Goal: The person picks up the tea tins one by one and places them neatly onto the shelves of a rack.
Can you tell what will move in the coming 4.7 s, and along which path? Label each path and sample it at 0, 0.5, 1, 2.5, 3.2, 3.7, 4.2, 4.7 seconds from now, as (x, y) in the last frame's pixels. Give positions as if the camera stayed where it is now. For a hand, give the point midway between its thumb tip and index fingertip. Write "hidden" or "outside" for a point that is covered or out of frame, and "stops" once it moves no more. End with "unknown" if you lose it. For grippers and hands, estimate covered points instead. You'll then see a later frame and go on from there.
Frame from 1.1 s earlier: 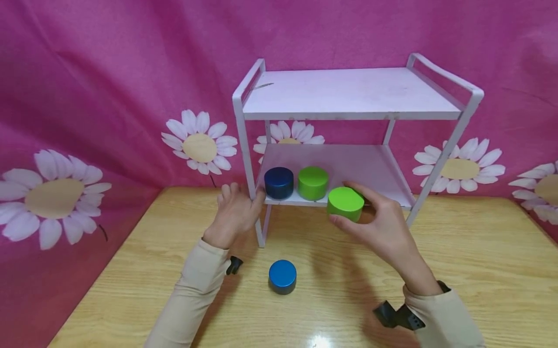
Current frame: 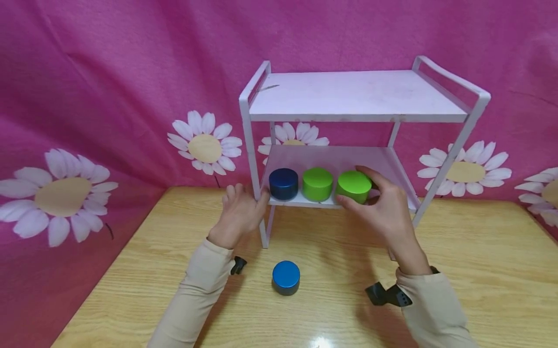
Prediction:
right hand: (347, 183) (348, 180) (346, 181) (347, 182) (347, 182) (347, 182) (351, 185) (359, 189)

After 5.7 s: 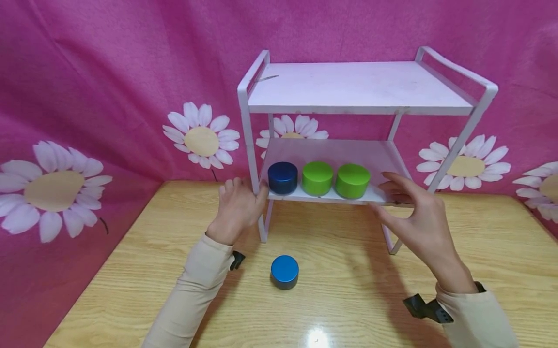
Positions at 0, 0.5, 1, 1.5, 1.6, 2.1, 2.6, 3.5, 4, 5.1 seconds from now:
right hand: (377, 191) (379, 191) (371, 198) (357, 207) (353, 210) (329, 226) (309, 241) (293, 258) (289, 263) (285, 265)

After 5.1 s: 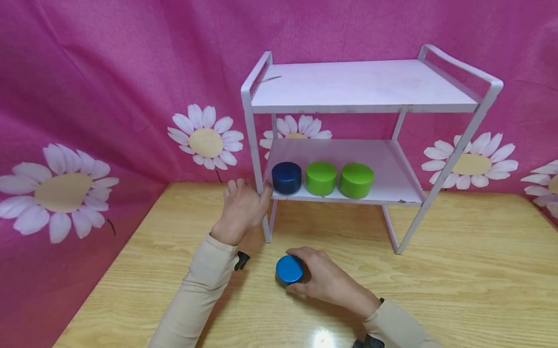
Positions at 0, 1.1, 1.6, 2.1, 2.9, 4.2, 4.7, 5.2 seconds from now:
round blue tea tin: (289, 272) (291, 272) (292, 270) (293, 268) (295, 265) (300, 259) (304, 255) (307, 252)
right hand: (290, 265) (289, 269) (290, 268) (292, 265) (294, 262) (298, 256) (301, 250) (304, 248)

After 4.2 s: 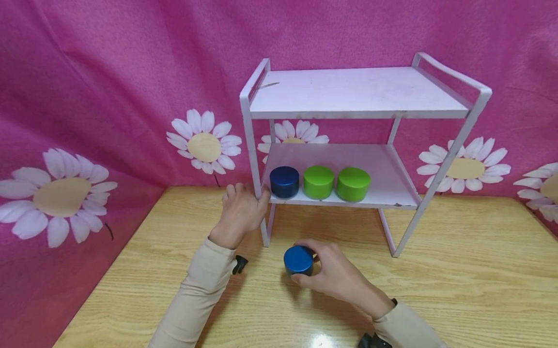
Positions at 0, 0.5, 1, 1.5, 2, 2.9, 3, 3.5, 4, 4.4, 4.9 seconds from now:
round blue tea tin: (298, 262) (302, 258) (305, 255) (306, 256) (308, 253) (316, 246) (317, 245) (323, 240) (330, 233) (337, 229) (348, 221)
right hand: (296, 259) (299, 254) (302, 251) (303, 253) (307, 250) (313, 242) (314, 241) (319, 235) (326, 229) (333, 225) (343, 217)

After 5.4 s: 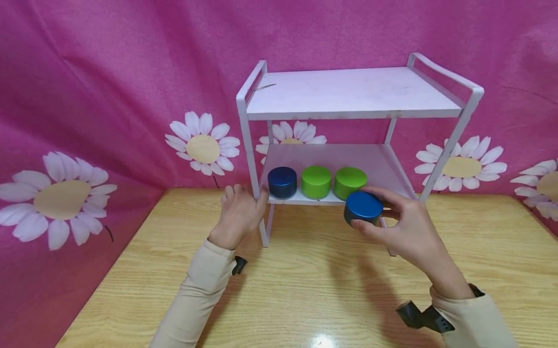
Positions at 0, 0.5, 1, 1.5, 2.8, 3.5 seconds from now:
round blue tea tin: (364, 209) (379, 202) (392, 196) (391, 194) (385, 184) (385, 185)
right hand: (359, 204) (375, 198) (386, 192) (386, 190) (383, 182) (382, 183)

